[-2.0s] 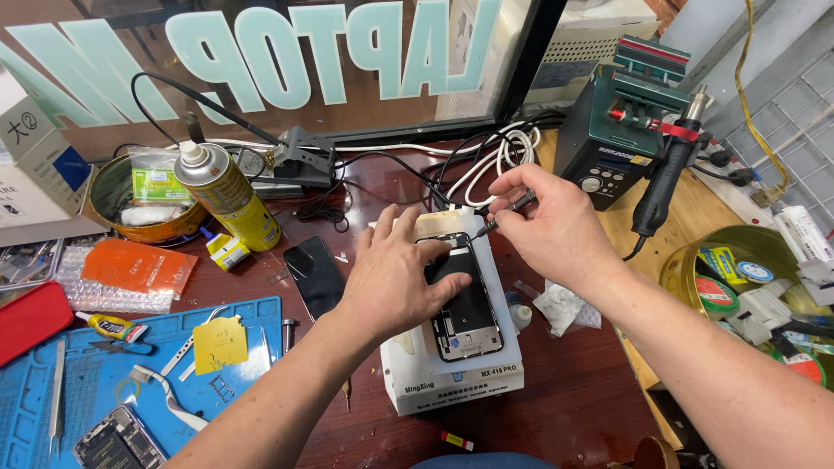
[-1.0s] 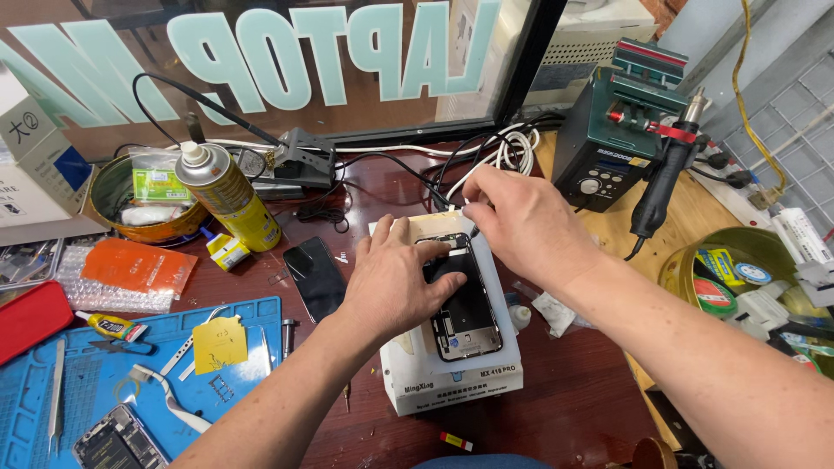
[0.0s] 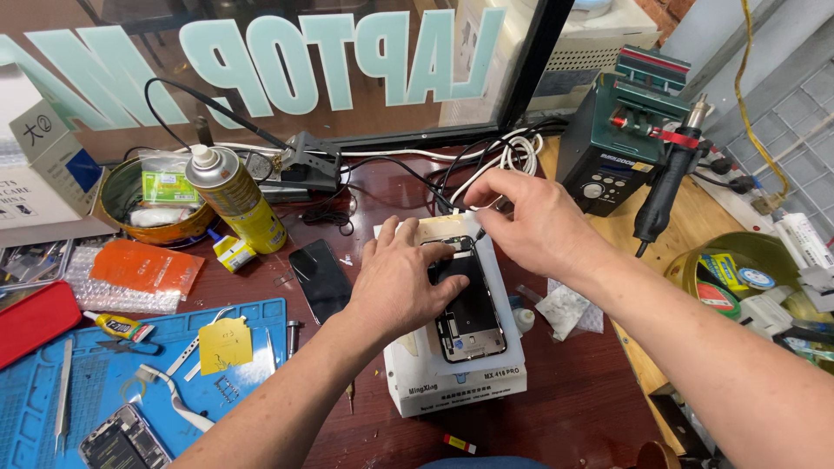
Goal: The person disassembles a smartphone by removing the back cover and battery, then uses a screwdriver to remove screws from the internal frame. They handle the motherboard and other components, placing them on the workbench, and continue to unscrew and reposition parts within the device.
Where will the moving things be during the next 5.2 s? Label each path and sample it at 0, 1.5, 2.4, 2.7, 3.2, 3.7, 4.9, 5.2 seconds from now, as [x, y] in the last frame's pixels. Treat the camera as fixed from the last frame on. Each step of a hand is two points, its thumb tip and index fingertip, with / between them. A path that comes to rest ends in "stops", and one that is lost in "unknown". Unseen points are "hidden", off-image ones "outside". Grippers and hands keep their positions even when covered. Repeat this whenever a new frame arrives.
gray precision screwdriver: [491, 218] [497, 211] [473, 222] [470, 221] [452, 224] [449, 226] [461, 203] [480, 192]
left hand: [462, 288]/[446, 256] [404, 231]/[404, 225] [421, 235]/[422, 229] [420, 238]/[422, 230] [398, 237]/[415, 231] [398, 241]/[406, 229] [422, 246]/[415, 234] [414, 235]/[414, 228]
right hand: [484, 214]/[468, 203] [491, 204]/[487, 180] [469, 218]/[460, 197] [467, 216]/[459, 198] [446, 215]/[433, 200] [445, 210]/[431, 199] [455, 198]/[444, 181] [475, 191]/[468, 165]

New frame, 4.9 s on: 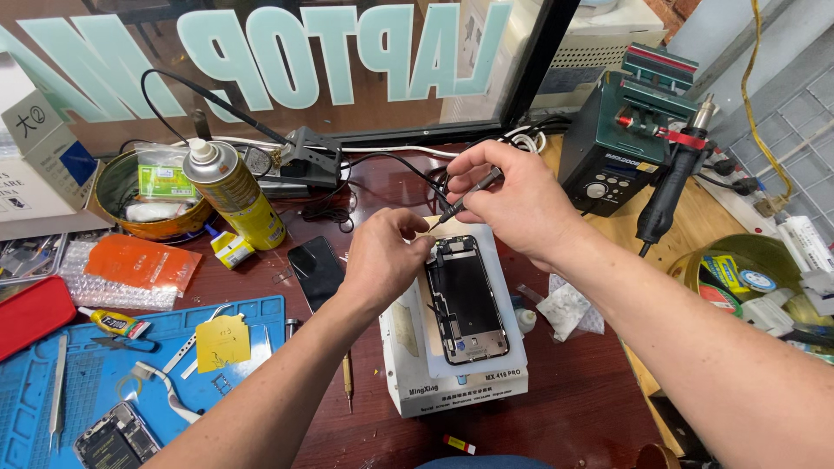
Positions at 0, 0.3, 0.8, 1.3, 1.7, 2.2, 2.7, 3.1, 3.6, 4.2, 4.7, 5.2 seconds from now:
gray precision screwdriver: [468, 198] [488, 188] [504, 187] hidden hidden hidden [484, 241] [513, 241] [514, 255] [545, 303] stops
black earpiece speaker flex cable: [453, 246] [453, 246] [453, 246] [459, 243] [457, 241] [455, 243] [458, 243] [455, 242] [447, 240] [408, 285] [416, 289] [367, 282]
left hand: [427, 241]/[420, 229] [418, 230]/[418, 223] [419, 228]/[423, 221] [450, 254]/[441, 229] [449, 249]/[439, 238] [456, 259]/[443, 232] [449, 252]/[441, 240] [446, 253]/[442, 240] [439, 226]/[432, 218] [400, 270]/[393, 266] [409, 275]/[401, 271] [358, 274]/[352, 265]
right hand: [463, 193]/[451, 176] [482, 186]/[476, 159] [502, 174]/[499, 148] [479, 252]/[477, 226] [472, 246]/[474, 233] [474, 249]/[473, 235] [473, 257]/[472, 237] [489, 248]/[488, 236] [483, 274]/[489, 268] [486, 281]/[494, 279] [491, 274]/[491, 274] [484, 272]/[486, 271]

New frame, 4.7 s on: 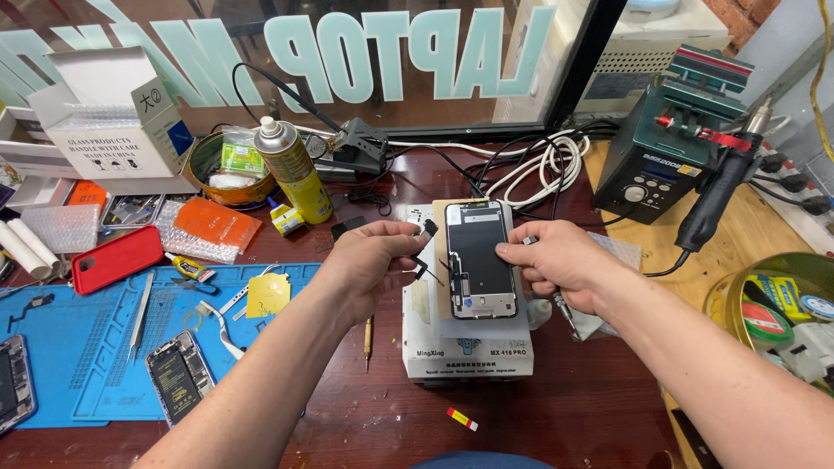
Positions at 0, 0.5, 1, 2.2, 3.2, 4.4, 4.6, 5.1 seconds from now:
gray precision screwdriver: [549, 283] [548, 282] [544, 280] [551, 260] [305, 263] [112, 289] [119, 288] [124, 273]
black earpiece speaker flex cable: [425, 248] [387, 243] [347, 224] [410, 254] stops
black earpiece speaker flex cable: [35, 305] [35, 305] [35, 305] [35, 305] [35, 305] [35, 306] [27, 305] [29, 249]
left hand: [423, 239]/[417, 236] [382, 239]/[378, 232] [345, 222]/[341, 213] [406, 249]/[404, 257] [241, 264]/[247, 269] [22, 316]/[33, 297] [22, 316]/[21, 307] [26, 257]/[28, 256]
right hand: [501, 250]/[503, 252] [497, 250]/[499, 251] [494, 253]/[500, 250] [505, 239]/[511, 230] [266, 247]/[273, 259] [78, 284]/[89, 290] [85, 281]/[95, 286] [84, 262]/[97, 270]

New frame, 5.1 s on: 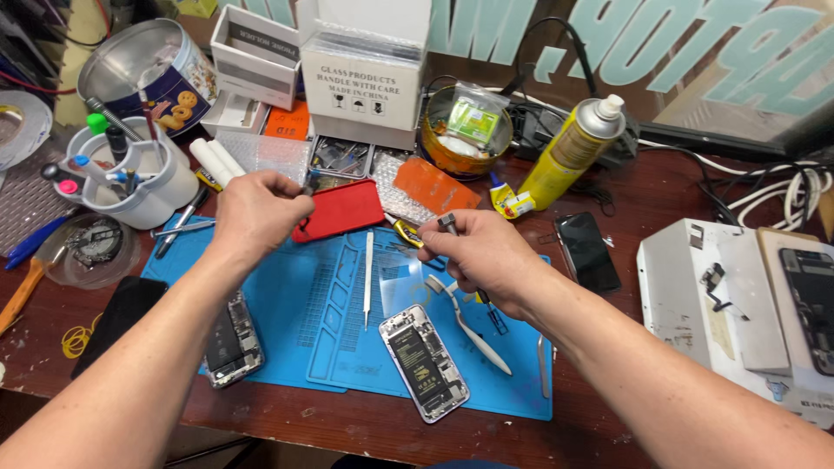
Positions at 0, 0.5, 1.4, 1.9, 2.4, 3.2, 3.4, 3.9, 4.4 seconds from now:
gray precision screwdriver: [463, 254] [701, 273] outside outside outside outside outside outside outside
black earpiece speaker flex cable: [310, 193] [672, 215] outside outside outside outside outside outside outside
left hand: [306, 201]/[297, 198] [588, 216]/[578, 206] outside outside [821, 260]/[793, 245] outside outside outside outside
right hand: [423, 234]/[425, 242] [666, 234]/[652, 246] outside outside outside outside outside outside outside

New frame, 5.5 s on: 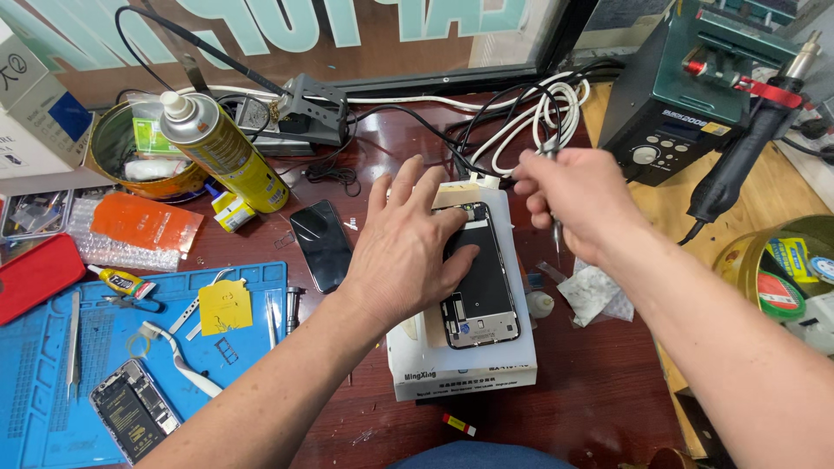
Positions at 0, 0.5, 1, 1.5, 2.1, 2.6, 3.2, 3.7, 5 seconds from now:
gray precision screwdriver: [554, 195] [541, 131] [478, 128] [464, 140] [482, 131] [483, 132] [498, 127] [498, 131] [540, 152]
left hand: [471, 256]/[458, 225] [390, 209]/[389, 203] [415, 217]/[413, 203] [423, 219]/[421, 205] [431, 188]/[423, 191] [435, 185]/[430, 191] [445, 182]/[440, 186] [447, 186]/[439, 194] [480, 260]/[469, 216]
right hand: [526, 154]/[519, 176] [530, 118]/[531, 117] [459, 142]/[509, 75] [445, 154]/[483, 82] [464, 129]/[521, 89] [467, 132]/[529, 83] [481, 128]/[548, 76] [481, 133]/[547, 79] [515, 173]/[565, 96]

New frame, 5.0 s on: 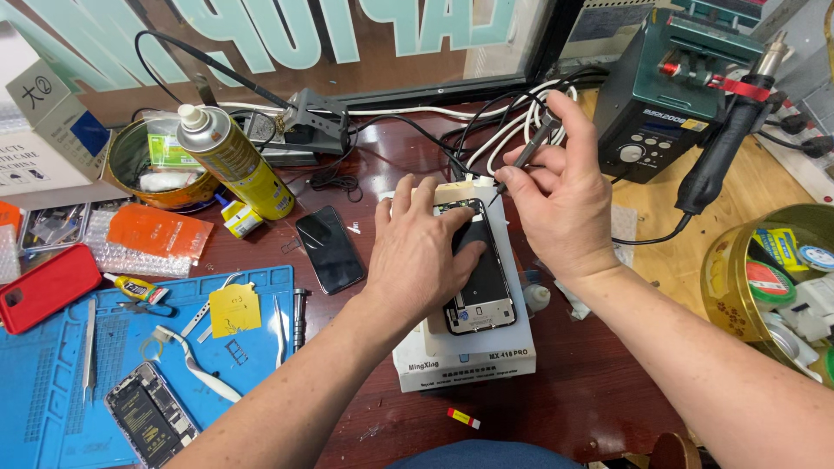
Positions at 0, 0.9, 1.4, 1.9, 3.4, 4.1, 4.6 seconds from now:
gray precision screwdriver: [530, 150] [521, 154] [512, 158] [499, 161] [498, 173] [498, 156] [493, 142]
left hand: [479, 254]/[468, 213] [475, 254]/[468, 215] [473, 254]/[469, 216] [473, 254]/[469, 217] [471, 255]/[468, 220] [473, 256]/[468, 221] [463, 237]/[445, 200]
right hand: [508, 171]/[551, 98] [500, 175]/[542, 105] [491, 182]/[529, 109] [491, 171]/[504, 117] [493, 179]/[486, 151] [489, 178]/[482, 106] [482, 142]/[510, 89]

